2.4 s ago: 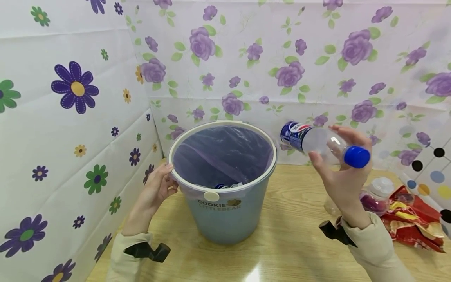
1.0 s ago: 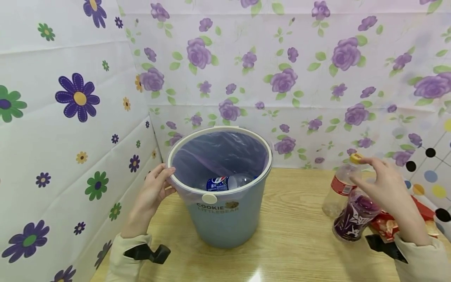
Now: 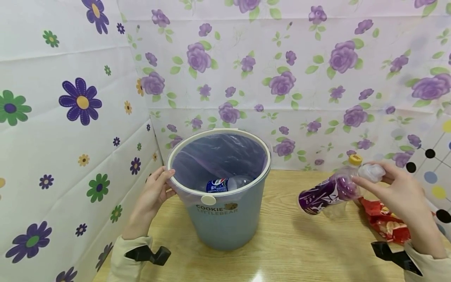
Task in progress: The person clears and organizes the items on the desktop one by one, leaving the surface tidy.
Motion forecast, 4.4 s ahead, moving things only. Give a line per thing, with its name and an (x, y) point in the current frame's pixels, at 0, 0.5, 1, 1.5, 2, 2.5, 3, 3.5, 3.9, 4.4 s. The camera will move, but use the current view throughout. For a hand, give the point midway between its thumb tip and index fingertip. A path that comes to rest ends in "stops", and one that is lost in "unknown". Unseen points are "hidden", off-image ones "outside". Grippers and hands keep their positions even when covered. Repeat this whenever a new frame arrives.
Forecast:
purple-label bottle with white cap: (337, 190) (344, 168) (351, 145) (349, 141) (309, 144) (224, 180) stops
right hand: (353, 171) (373, 159) (389, 149) (388, 146) (345, 140) (288, 158) (310, 158) (327, 156) (341, 156) (353, 157)

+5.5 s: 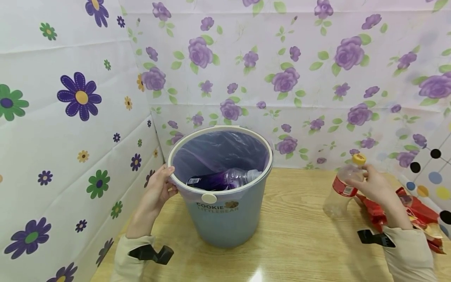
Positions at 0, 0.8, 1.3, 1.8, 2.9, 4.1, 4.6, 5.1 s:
clear cola bottle with yellow cap and red label: (344, 186) (338, 182) (336, 170) (332, 164) (325, 155) (345, 144) (341, 138) (276, 154)
right hand: (348, 170) (341, 169) (341, 160) (339, 157) (339, 152) (361, 142) (356, 138) (288, 150)

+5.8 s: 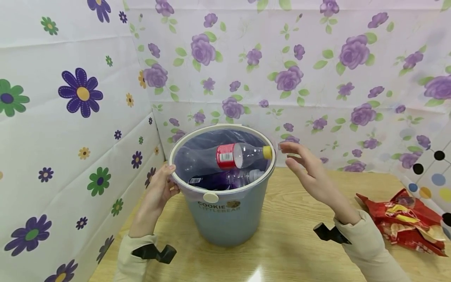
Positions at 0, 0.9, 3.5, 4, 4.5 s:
right hand: (280, 152) (321, 163) (370, 208) (377, 210) unknown

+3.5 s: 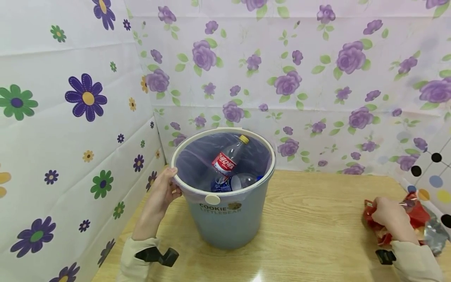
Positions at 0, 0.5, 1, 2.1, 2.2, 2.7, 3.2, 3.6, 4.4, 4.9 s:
red snack bag: (402, 219) (409, 222) hidden (360, 163) (358, 160) (346, 151) (337, 150) (330, 148) (299, 140) (263, 141)

